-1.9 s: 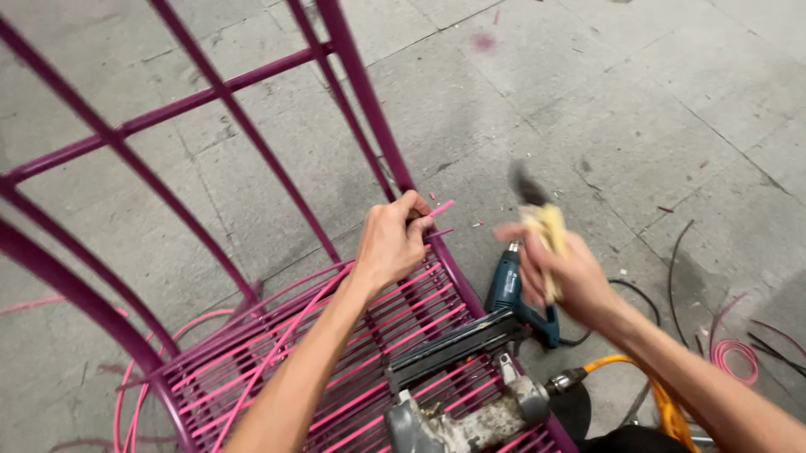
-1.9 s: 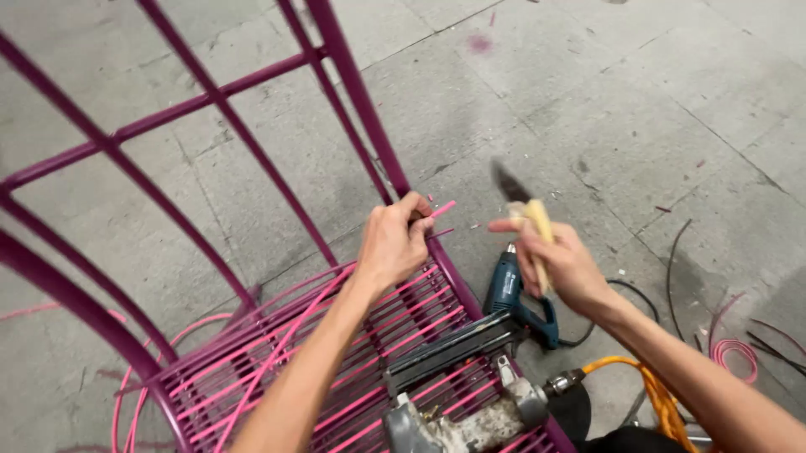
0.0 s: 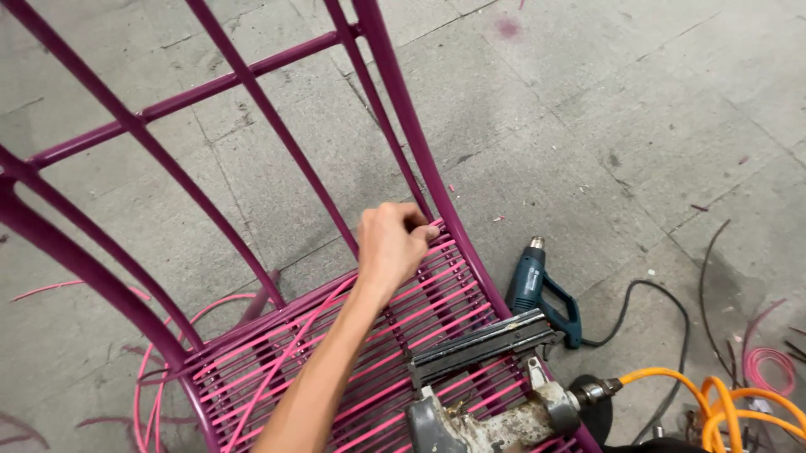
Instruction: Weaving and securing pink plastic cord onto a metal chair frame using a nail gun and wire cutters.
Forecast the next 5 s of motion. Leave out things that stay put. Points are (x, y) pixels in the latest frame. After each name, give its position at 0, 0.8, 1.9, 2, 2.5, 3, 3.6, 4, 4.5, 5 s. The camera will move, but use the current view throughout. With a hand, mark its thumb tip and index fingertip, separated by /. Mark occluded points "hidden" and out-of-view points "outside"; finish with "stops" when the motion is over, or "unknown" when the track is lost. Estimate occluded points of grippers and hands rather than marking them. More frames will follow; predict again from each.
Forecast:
pneumatic nail gun: (489, 396) (489, 396) (489, 396) (480, 385) (547, 268) (530, 259) (523, 257) (523, 260) (516, 268) (508, 266)
pink plastic cord: (315, 315) (302, 310) (288, 315) (289, 316) (281, 323) (266, 335) (265, 338) (267, 338) (265, 338) (270, 332)
left hand: (435, 227)/(424, 225) (413, 232)/(411, 229) (403, 244)/(409, 238) (404, 244)/(411, 238) (402, 248)/(411, 241) (399, 254)/(410, 240) (401, 252)/(409, 242) stops

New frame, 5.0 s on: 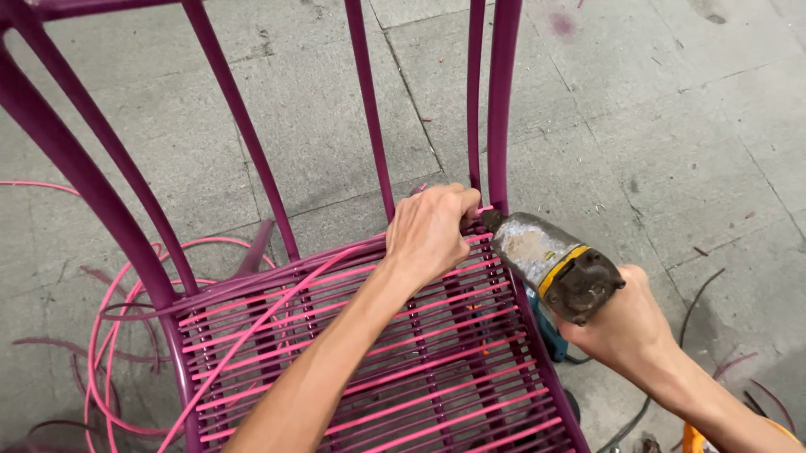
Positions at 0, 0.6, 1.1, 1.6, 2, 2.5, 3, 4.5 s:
pneumatic nail gun: (554, 264) (517, 383) (473, 409) (504, 414) stops
pink plastic cord: (296, 289) (305, 286) (319, 287) (313, 292) (338, 284) (342, 281) (306, 303) (307, 276)
left hand: (454, 229)/(464, 217) (464, 219)/(468, 212) (477, 213)/(472, 214) (477, 214)/(473, 212) (481, 215)/(479, 209) (454, 239)/(453, 211) (414, 243)/(426, 230) (413, 241)/(428, 231)
right hand: (552, 305)/(563, 293) (549, 449)/(505, 371) (510, 411)/(493, 398) (500, 197)/(493, 186) (520, 193)/(523, 171) (503, 230)/(493, 216) (507, 239)/(494, 218) (473, 244)/(460, 230)

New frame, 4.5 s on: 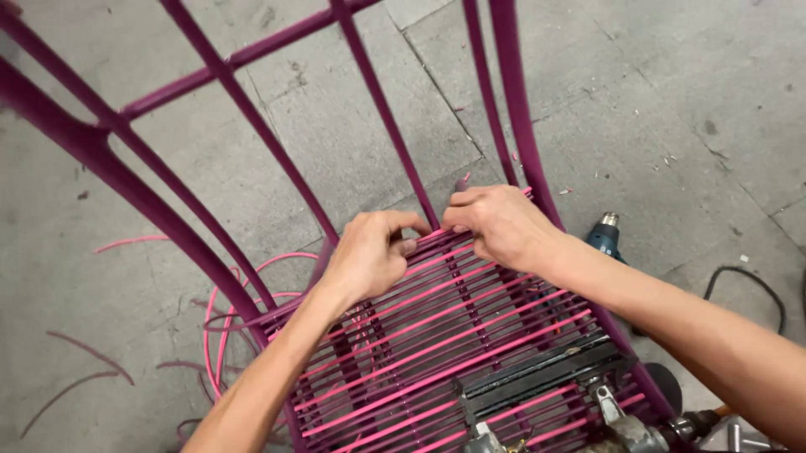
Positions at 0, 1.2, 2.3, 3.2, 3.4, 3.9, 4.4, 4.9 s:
pink plastic cord: (315, 299) (312, 323) (328, 307) (308, 286) (303, 290) (305, 291) (306, 292) (298, 299)
left hand: (410, 247)/(425, 234) (222, 441)/(212, 442) (417, 259)/(433, 240) (418, 267)/(436, 240) (423, 255)/(435, 238) (419, 246)/(428, 233) (413, 249)/(424, 235) (412, 249)/(423, 233)
right hand: (476, 238)/(458, 226) (481, 237)/(460, 228) (486, 242)/(473, 229) (487, 242)/(460, 227) (484, 243)/(452, 223) (475, 242)/(442, 212) (486, 256)/(451, 207) (540, 446)/(516, 425)

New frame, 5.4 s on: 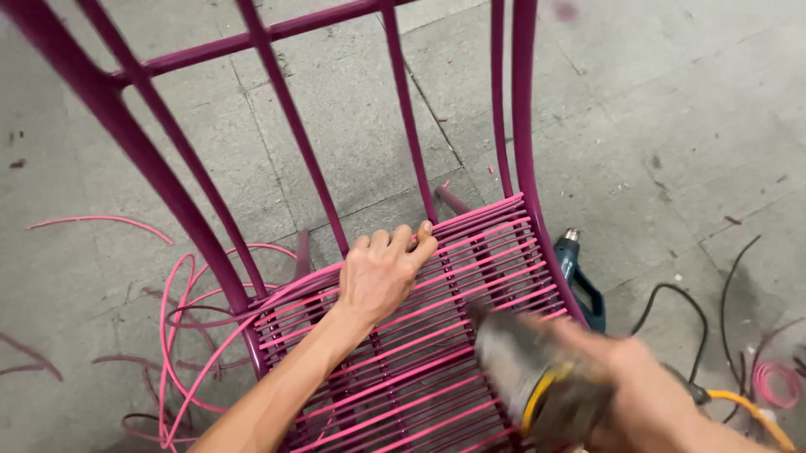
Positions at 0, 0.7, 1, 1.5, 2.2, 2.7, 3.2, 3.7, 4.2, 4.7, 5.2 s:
pneumatic nail gun: (542, 377) (531, 282) (530, 278) (533, 280) (536, 251) (529, 256) (538, 269) (544, 267) (545, 264) (535, 269) (518, 296)
right hand: (560, 394)/(530, 343) (520, 305)/(517, 265) (517, 301)/(515, 261) (511, 306)/(513, 260) (491, 277)/(504, 270) (492, 284)/(499, 265) (522, 298)/(542, 289) (536, 300)/(552, 293) (534, 299)/(553, 288) (517, 297)/(528, 284) (537, 341)/(503, 277)

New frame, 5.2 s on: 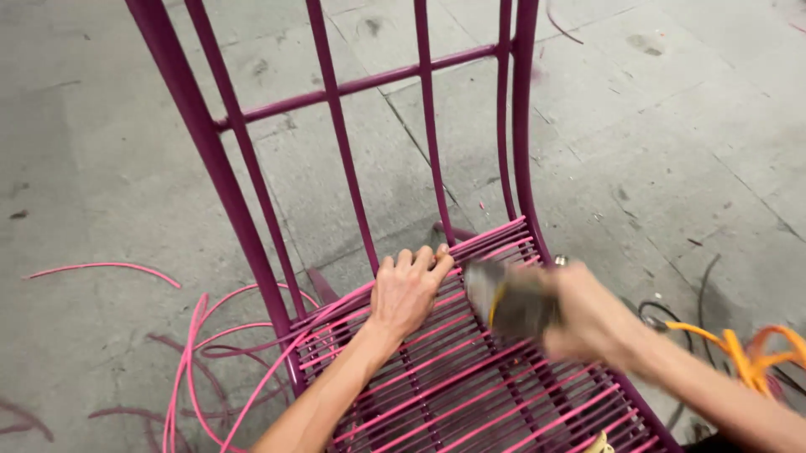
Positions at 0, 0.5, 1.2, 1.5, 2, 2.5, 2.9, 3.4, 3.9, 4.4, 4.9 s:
pneumatic nail gun: (514, 299) (513, 386) (539, 397) (539, 397) (539, 397) (539, 397) (539, 397) (533, 380) (521, 378) (486, 274) (470, 270)
pink plastic cord: (330, 310) (339, 308) (335, 347) (319, 334) (307, 330) (295, 309) (290, 305) (290, 305) (287, 304) stops
left hand: (434, 270)/(442, 250) (427, 279)/(452, 245) (409, 281)/(396, 279) (402, 276)/(398, 270) (389, 279)/(402, 268) (369, 286)/(389, 263) (371, 291)/(390, 259) (370, 290)/(392, 254) (367, 287)/(385, 253) (366, 275)/(376, 260) (365, 274)/(380, 259)
right hand: (537, 329)/(506, 280) (525, 444)/(484, 401) (433, 268)/(430, 264) (434, 268)/(421, 263) (439, 275)/(422, 264) (433, 266)/(410, 255) (447, 270)/(411, 246) (582, 437)/(512, 362) (551, 411)/(504, 327) (460, 308)/(452, 294) (434, 304)/(426, 297)

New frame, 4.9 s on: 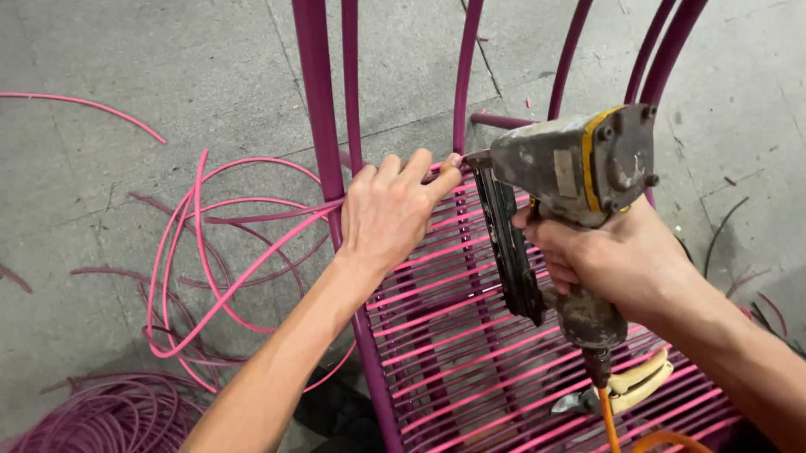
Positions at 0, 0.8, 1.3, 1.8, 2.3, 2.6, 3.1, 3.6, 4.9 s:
pneumatic nail gun: (567, 195) (558, 195) (571, 206) (538, 321) (504, 340) (492, 357) stops
pink plastic cord: (325, 210) (329, 210) (326, 209) (336, 217) (348, 239) (340, 239) (333, 233) (354, 254) (348, 256)
blue and orange pliers: hidden hidden hidden hidden hidden hidden hidden (680, 188) (522, 245)
left hand: (433, 183)/(454, 166) (430, 186)/(456, 163) (420, 193)/(456, 161) (427, 195)/(462, 168) (466, 183)/(476, 167) (456, 185)/(458, 166) (445, 189)/(447, 175) (442, 189)/(453, 176) (450, 199)/(457, 186)
right hand: (535, 232)/(522, 222) (521, 232)/(528, 234) (564, 261)/(570, 255) (533, 389)/(546, 298) (508, 432)/(497, 343) (680, 265)/(679, 249) (537, 218)/(531, 217) (670, 205)/(653, 187) (505, 260)/(510, 257)

